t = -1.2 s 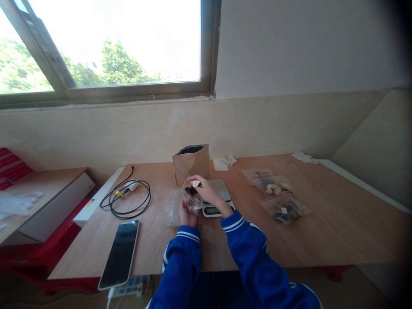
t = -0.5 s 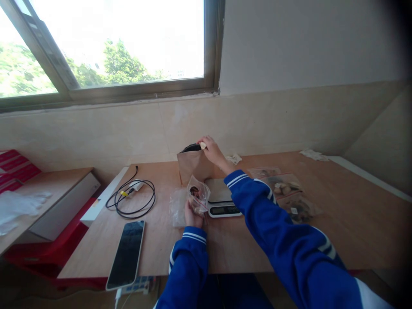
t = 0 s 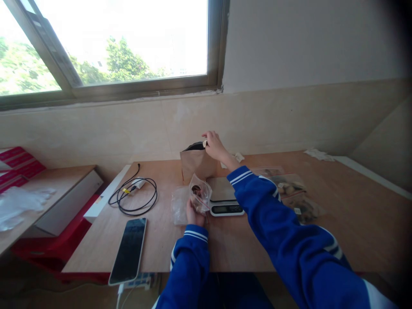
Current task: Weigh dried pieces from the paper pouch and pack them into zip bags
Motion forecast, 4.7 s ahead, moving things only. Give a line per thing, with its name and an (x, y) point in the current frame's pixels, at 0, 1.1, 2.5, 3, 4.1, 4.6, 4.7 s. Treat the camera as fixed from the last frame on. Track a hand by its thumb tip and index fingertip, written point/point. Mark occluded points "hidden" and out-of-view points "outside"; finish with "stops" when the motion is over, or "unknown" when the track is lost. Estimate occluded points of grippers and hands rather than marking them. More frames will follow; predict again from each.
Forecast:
handful of tan and dark dried pieces: hidden hidden hidden hidden hidden (207, 158) (207, 142)

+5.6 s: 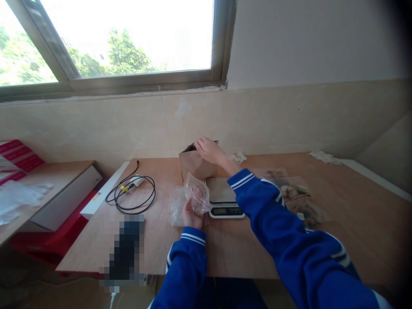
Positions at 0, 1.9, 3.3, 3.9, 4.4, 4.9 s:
clear zip bag with white label: (197, 194) (206, 187) (200, 190) (221, 189) (209, 190) (185, 202)
left hand: (192, 197)/(192, 189) (197, 196)/(199, 192) (192, 198)/(196, 192) (207, 200)/(207, 194) (196, 204)/(194, 197) (178, 209)/(171, 203)
right hand: (195, 148)/(194, 149) (201, 195)/(195, 192) (204, 146)/(207, 136) (237, 171)/(241, 164) (220, 207)/(223, 192) (290, 215)/(295, 207)

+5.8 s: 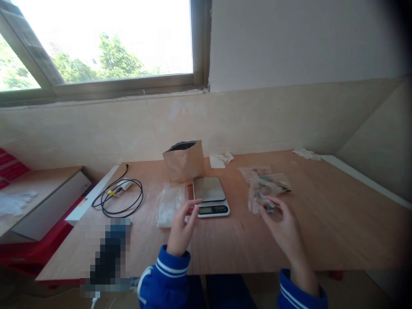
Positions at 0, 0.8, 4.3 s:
labelled zip bag of dark dried pieces: (263, 197) (212, 211) hidden
left hand: (197, 209)/(201, 203) (212, 208)/(210, 214) unknown
right hand: (256, 208)/(257, 199) (220, 214)/(218, 222) (181, 200)/(179, 188)

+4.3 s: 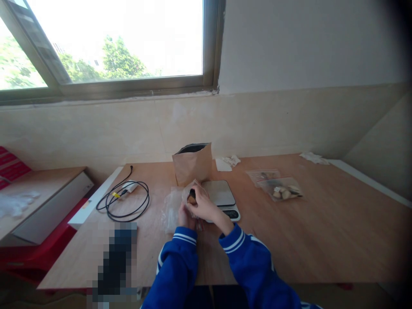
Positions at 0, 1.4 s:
handful of dark brown dried pieces: (192, 197) (188, 147)
right hand: (190, 203)/(188, 191) (183, 151)/(182, 144)

